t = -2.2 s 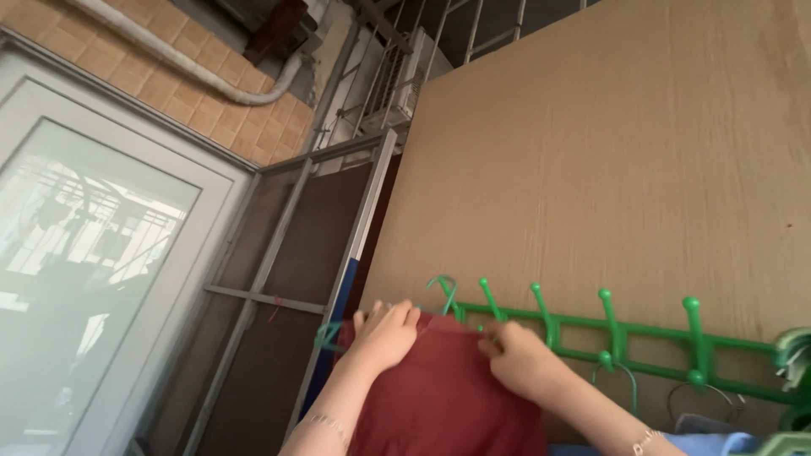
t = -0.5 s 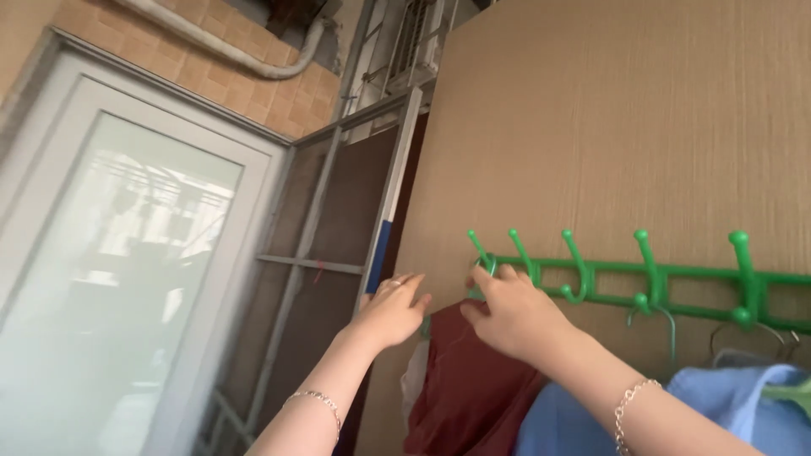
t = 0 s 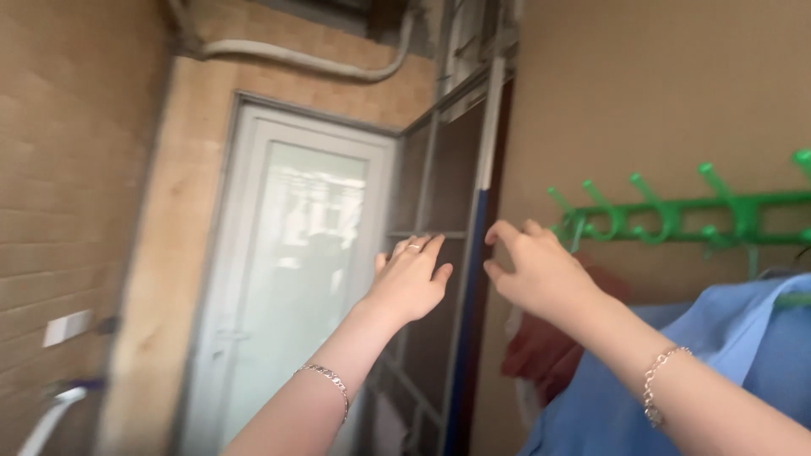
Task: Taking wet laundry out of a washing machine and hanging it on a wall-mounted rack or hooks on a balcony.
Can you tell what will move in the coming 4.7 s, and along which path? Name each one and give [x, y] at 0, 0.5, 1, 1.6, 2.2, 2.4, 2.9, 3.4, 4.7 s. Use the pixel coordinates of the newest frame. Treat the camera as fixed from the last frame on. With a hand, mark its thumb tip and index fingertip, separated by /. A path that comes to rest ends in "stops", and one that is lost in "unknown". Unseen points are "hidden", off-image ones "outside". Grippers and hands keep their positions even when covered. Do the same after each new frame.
left hand: [446, 266]/[438, 241] [268, 361]/[267, 310] outside outside outside unknown
right hand: [494, 268]/[494, 244] [397, 311]/[388, 302] [143, 430]/[136, 445] outside outside outside unknown

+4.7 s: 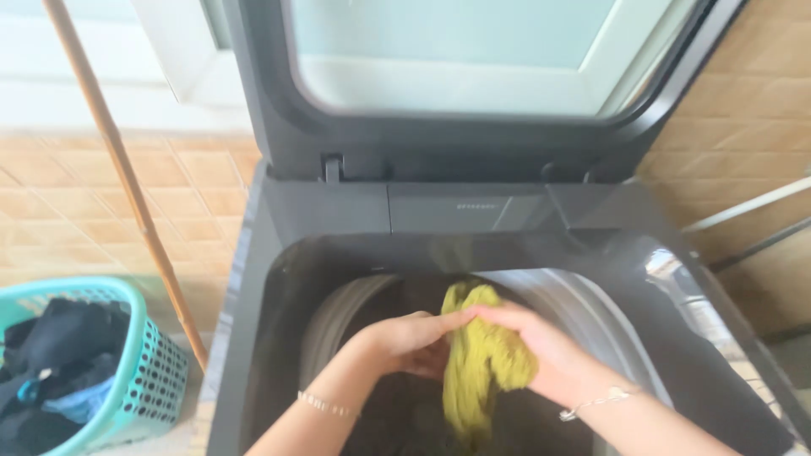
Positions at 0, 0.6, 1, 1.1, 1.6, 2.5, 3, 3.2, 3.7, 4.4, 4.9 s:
olive green towel: [482, 355] [503, 347] [522, 314] [521, 314] [548, 304] [508, 297] [497, 273] [479, 305] [615, 189] [512, 224] [464, 434]
left hand: [470, 312]/[461, 354] [408, 266]/[405, 285] [359, 244]/[374, 263] [356, 247]/[374, 262] [362, 303]/[380, 301] [335, 243]/[350, 253] [295, 227]/[314, 236] [304, 238]/[324, 245] [287, 180]/[309, 168] [207, 108]/[211, 113] [299, 361]/[294, 359]
right hand: [485, 312]/[464, 311] [632, 291]/[603, 275] [718, 281]/[686, 264] [727, 281]/[694, 266] [778, 262]/[704, 238] [719, 271]/[684, 246] [714, 265]/[678, 220] [682, 271]/[647, 248] outside outside [632, 366]/[602, 358]

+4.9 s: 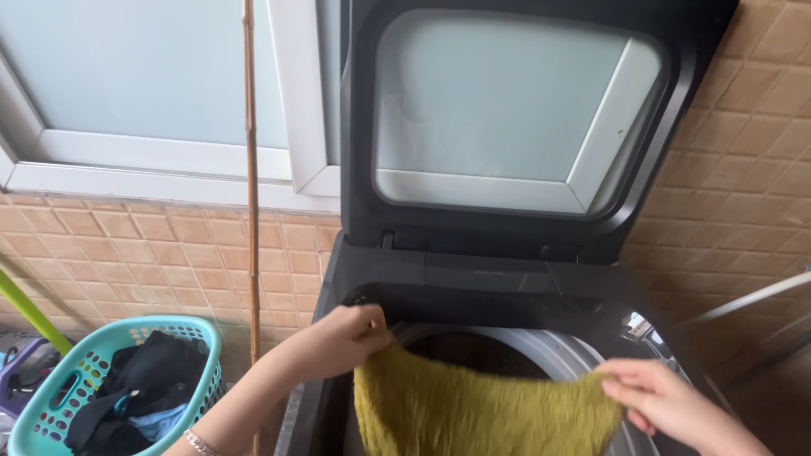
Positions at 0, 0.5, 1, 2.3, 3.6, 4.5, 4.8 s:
olive green towel: [479, 412] [455, 290] outside outside hidden hidden hidden
left hand: [381, 338]/[376, 340] [248, 227]/[266, 236] outside outside unknown
right hand: [608, 386]/[588, 382] [656, 274]/[630, 236] [318, 272]/[297, 201] outside unknown

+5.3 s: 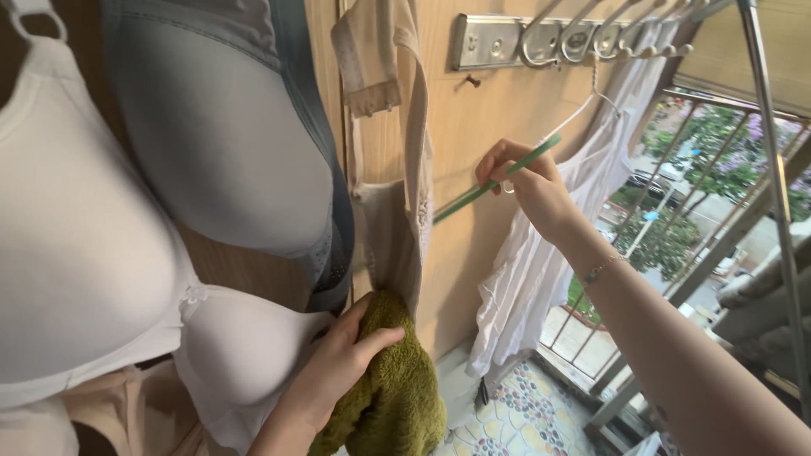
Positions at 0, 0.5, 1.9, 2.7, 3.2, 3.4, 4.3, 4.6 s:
olive green towel: [390, 386] [380, 430] outside outside outside outside outside outside
green plastic hanger: [488, 187] [520, 182] outside outside outside outside outside outside
left hand: [396, 332]/[403, 309] [403, 382]/[411, 376] outside outside outside outside outside outside
right hand: [498, 175]/[486, 176] [488, 238]/[482, 221] outside outside outside outside outside outside

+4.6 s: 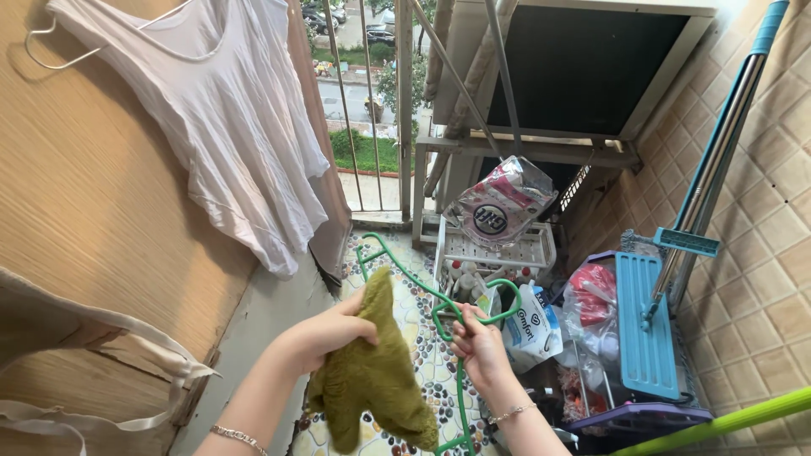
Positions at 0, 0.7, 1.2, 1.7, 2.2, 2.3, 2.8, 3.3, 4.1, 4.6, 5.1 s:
olive green towel: [371, 374] [403, 367] [471, 334] [472, 348] [448, 328] [447, 330] [449, 338] [448, 369] [319, 392] [79, 304] outside
green plastic hanger: [447, 312] [452, 285] [488, 257] [537, 259] [485, 222] [474, 209] [446, 226] [445, 230] [200, 285] outside outside
left hand: [371, 339]/[383, 286] [331, 288]/[331, 290] [381, 333]/[385, 291] [439, 336]/[441, 325] [333, 270]/[342, 258] [313, 268]/[321, 253] [382, 267]/[384, 257] [357, 231]/[347, 240] [309, 130]/[310, 171] [97, 31]/[121, 67] outside
right hand: [467, 306]/[453, 303] [467, 265]/[457, 272] [501, 225]/[497, 232] [554, 158]/[561, 203] [500, 176]/[513, 188] [504, 184]/[501, 173] [478, 217]/[458, 206] [478, 202]/[460, 193] [348, 193]/[345, 206] [189, 100]/[195, 106] outside

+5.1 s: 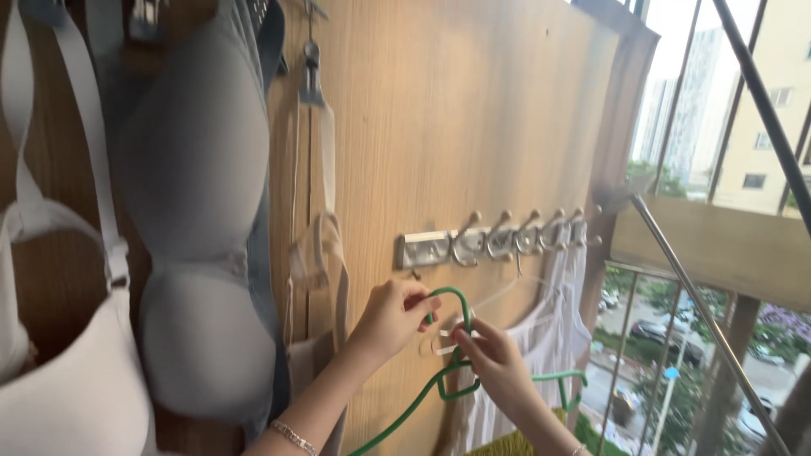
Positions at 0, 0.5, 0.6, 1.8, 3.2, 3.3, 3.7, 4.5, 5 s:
olive green towel: [513, 446] hidden hidden [424, 355] [404, 375] [404, 375] [404, 375] hidden hidden
green plastic hanger: [454, 370] [413, 306] [410, 302] [423, 282] [415, 266] [415, 266] [415, 266] hidden hidden
left hand: [441, 305]/[438, 318] [421, 253]/[420, 268] [423, 250]/[423, 261] [435, 231]/[435, 233] [475, 289]/[474, 269] [484, 297]/[484, 280] [571, 379]/[572, 351] outside unknown
right hand: [459, 339]/[450, 335] [442, 287]/[436, 288] [443, 282]/[437, 287] [450, 264]/[445, 269] [507, 300]/[509, 281] [529, 312]/[532, 292] [684, 408]/[679, 382] outside unknown

